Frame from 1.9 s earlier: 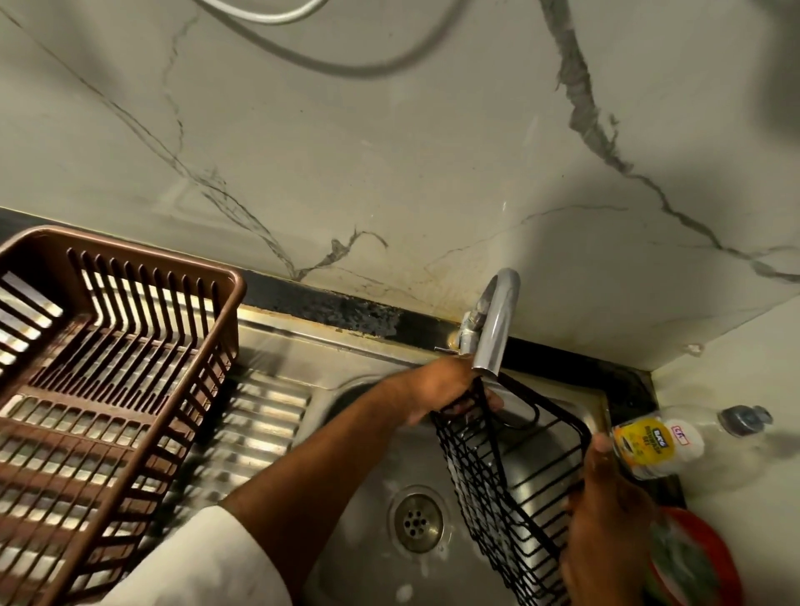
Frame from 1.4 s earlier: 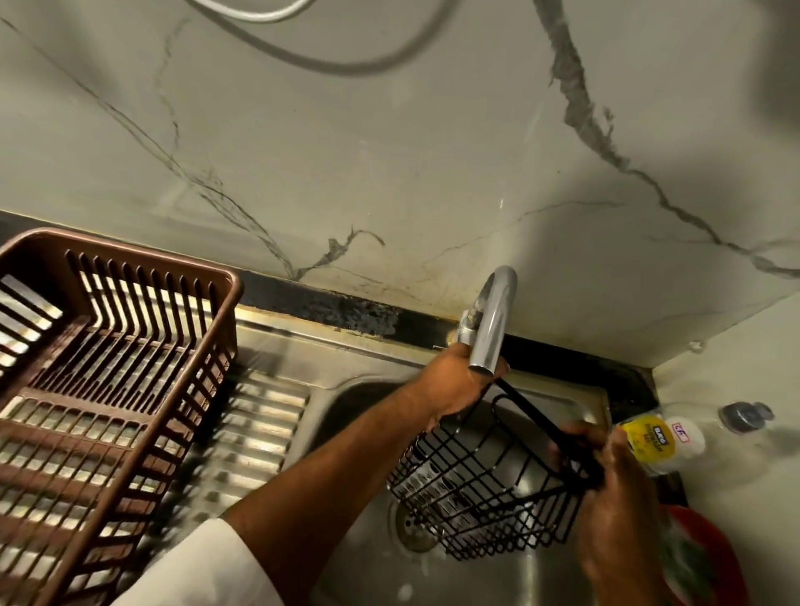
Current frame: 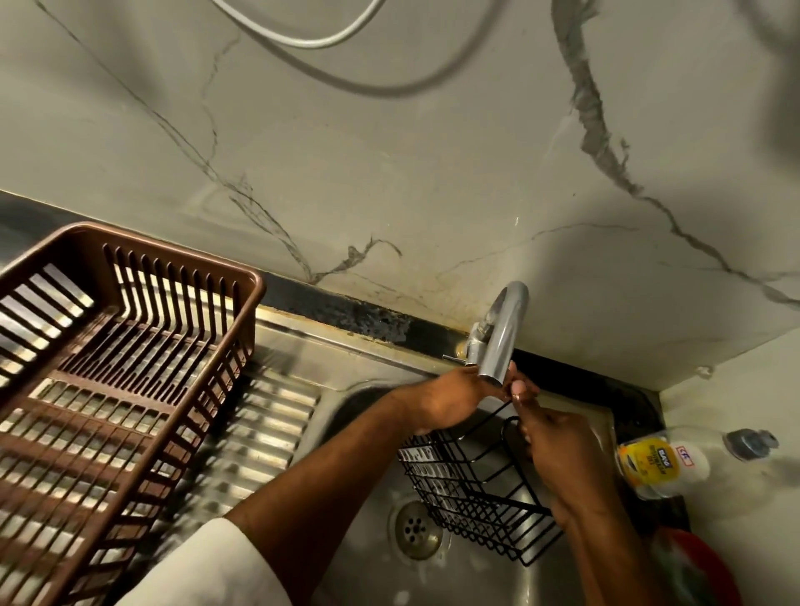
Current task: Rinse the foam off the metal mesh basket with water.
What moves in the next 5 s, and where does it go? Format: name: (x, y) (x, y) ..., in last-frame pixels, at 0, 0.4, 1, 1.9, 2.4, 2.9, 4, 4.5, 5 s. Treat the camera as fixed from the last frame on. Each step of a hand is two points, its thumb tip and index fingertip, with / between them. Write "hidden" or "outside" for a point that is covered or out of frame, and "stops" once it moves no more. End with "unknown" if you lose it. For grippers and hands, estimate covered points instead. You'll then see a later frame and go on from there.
black wire mesh basket: (484, 481) (484, 477) (515, 489) (535, 496) (522, 499) (486, 472) (542, 500) (512, 523) (499, 497)
left hand: (507, 371)/(520, 388) (513, 367)/(504, 372) (520, 383)/(518, 401) (557, 381)/(548, 391) (558, 384)/(553, 395) (476, 380)/(476, 381) (475, 378)/(479, 383) (555, 413)/(531, 429) (509, 380)/(510, 396)
right hand: (525, 382)/(528, 443) (544, 371)/(545, 435) (606, 396)/(601, 473) (639, 423)/(634, 510) (606, 406)/(598, 481) (565, 376)/(562, 444) (708, 505)/(654, 530) (537, 426)/(524, 462) (535, 401)/(534, 458)

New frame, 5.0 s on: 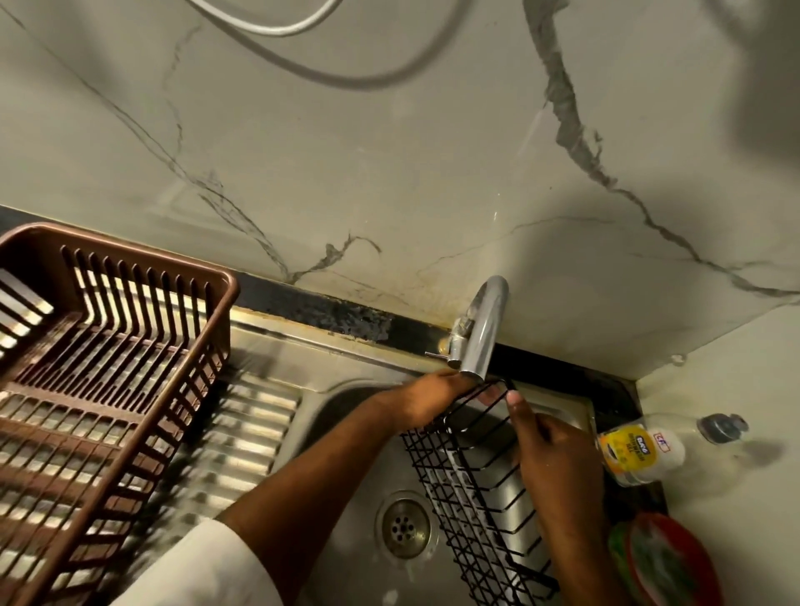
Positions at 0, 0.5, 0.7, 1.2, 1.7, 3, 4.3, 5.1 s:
black wire mesh basket: (484, 494) (482, 493) (478, 495) (486, 503) (442, 530) (468, 500) (427, 489) (429, 475)
left hand: (492, 375)/(493, 391) (473, 373)/(487, 382) (469, 379)/(469, 383) (507, 359)/(515, 367) (494, 371)/(477, 395) (507, 438)/(509, 375) (494, 386)/(484, 330) (387, 386)/(407, 411)
right hand: (517, 396)/(518, 453) (509, 399)/(520, 463) (519, 397)/(530, 466) (561, 398)/(536, 429) (543, 425)/(494, 441) (547, 408)/(495, 427) (535, 428)/(491, 454) (527, 403)/(506, 444)

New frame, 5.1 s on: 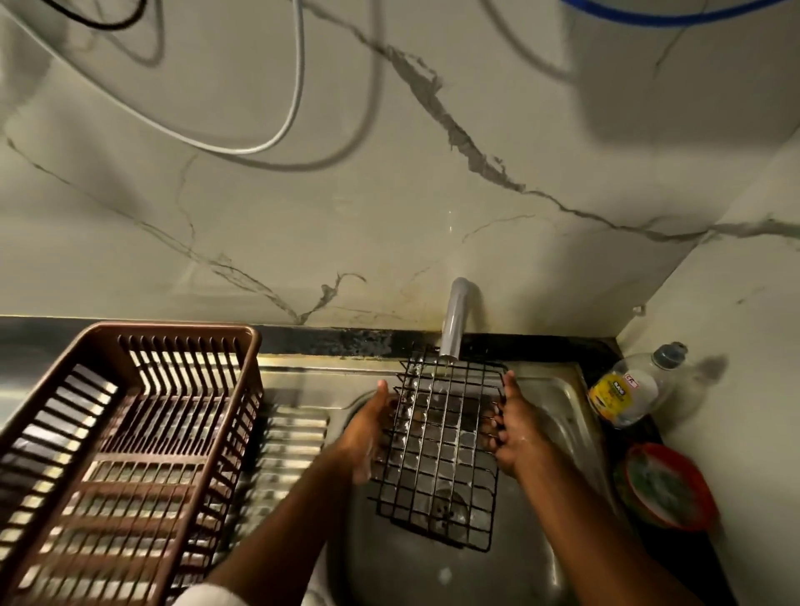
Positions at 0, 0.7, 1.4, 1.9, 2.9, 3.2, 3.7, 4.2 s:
black wire mesh basket: (440, 447) (429, 446) (412, 429) (404, 415) (414, 417) (421, 431) (424, 419) (435, 423)
left hand: (391, 384)/(413, 402) (374, 392)/(397, 416) (355, 381)/(375, 402) (346, 376)/(363, 401) (358, 371)/(373, 398) (366, 371)/(398, 391) (373, 368)/(386, 395) (376, 366)/(395, 392)
right hand: (507, 373)/(496, 409) (416, 383)/(455, 339) (383, 381)/(412, 320) (414, 438)/(438, 373) (423, 447)/(442, 382) (377, 378)/(409, 315) (420, 423)/(449, 371) (396, 458)/(411, 395)

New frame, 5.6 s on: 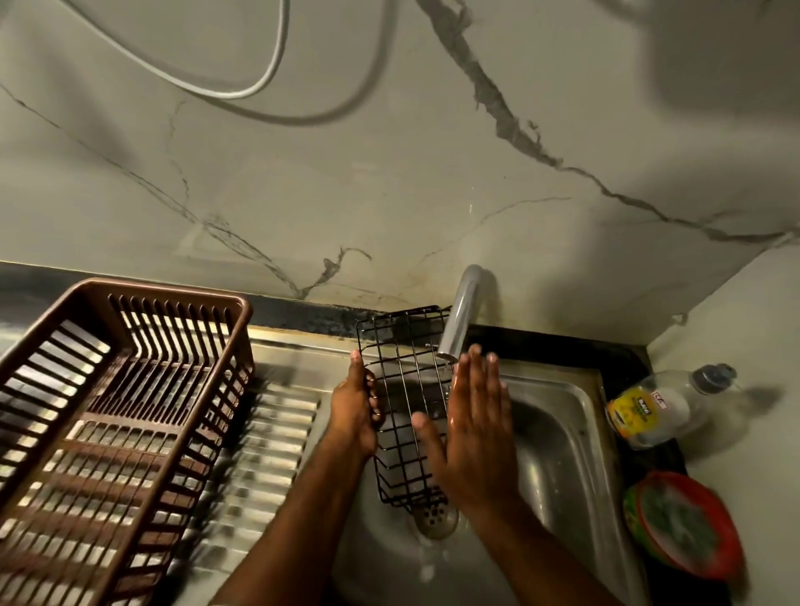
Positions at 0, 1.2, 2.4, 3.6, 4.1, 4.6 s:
black wire mesh basket: (408, 409) (395, 404) (407, 414) (393, 382) (379, 371) (396, 391)
left hand: (362, 352)/(372, 384) (339, 354)/(351, 385) (356, 346)/(374, 372) (323, 367)/(345, 391) (318, 368)/(339, 388) (322, 388)/(341, 408)
right hand: (421, 411)/(464, 359) (398, 444)/(423, 380) (358, 390)/(404, 323) (427, 383)/(477, 348) (402, 374)/(439, 328) (499, 372)/(484, 357)

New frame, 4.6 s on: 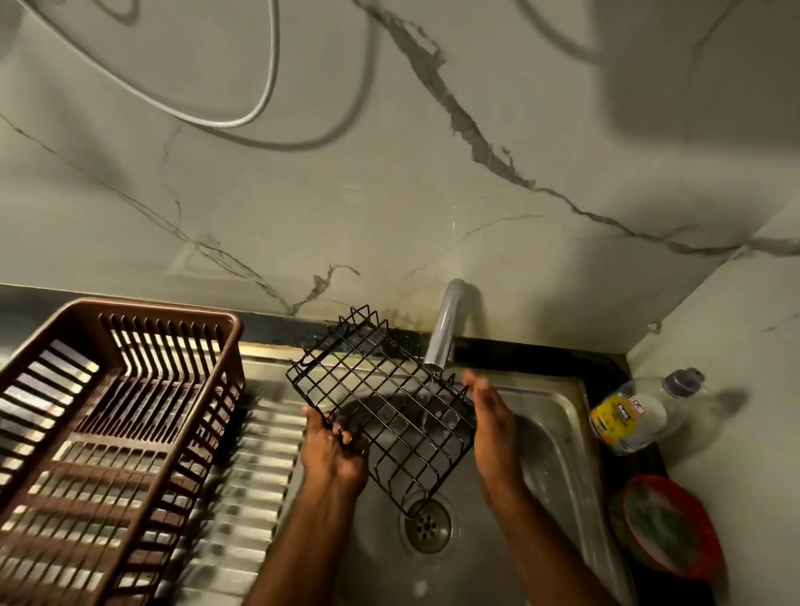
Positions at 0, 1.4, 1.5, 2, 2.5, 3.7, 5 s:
black wire mesh basket: (385, 402) (421, 476) (416, 479) (446, 457) (457, 479) (448, 474) (436, 469)
left hand: (313, 402)/(331, 421) (444, 386)/(439, 373) (440, 369)/(430, 384) (471, 400)/(458, 364) (511, 401)/(478, 371) (479, 390)/(464, 393) (419, 384)/(419, 400)
right hand: (483, 380)/(469, 367) (452, 383)/(423, 398) (452, 393)/(422, 414) (471, 380)/(443, 393) (500, 400)/(465, 424) (485, 408)/(455, 431) (436, 372)/(419, 372)

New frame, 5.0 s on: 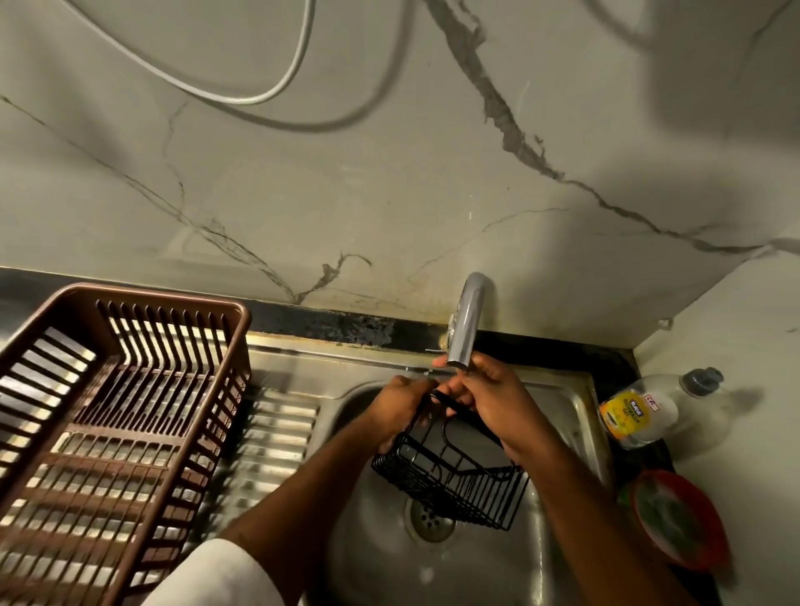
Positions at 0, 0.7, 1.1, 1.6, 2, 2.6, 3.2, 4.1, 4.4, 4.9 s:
black wire mesh basket: (452, 465) (472, 458) (465, 458) (482, 451) (458, 447) (466, 458) (466, 493) (448, 437) (489, 457) (462, 439)
left hand: (433, 378)/(432, 394) (448, 370)/(456, 387) (447, 367)/(451, 392) (477, 367)/(476, 380) (456, 363)/(460, 388) (446, 368)/(446, 375) (407, 455)/(410, 437) (379, 409)/(396, 407) (410, 412)/(424, 413) (388, 427)/(407, 402)
right hand: (456, 368)/(438, 367) (471, 345)/(439, 349) (487, 346)/(453, 354) (479, 357)/(476, 365) (457, 357)/(470, 385) (474, 401)/(492, 439) (544, 498)/(573, 510) (470, 403)/(453, 398) (426, 411)/(422, 412) (468, 409)/(468, 406)

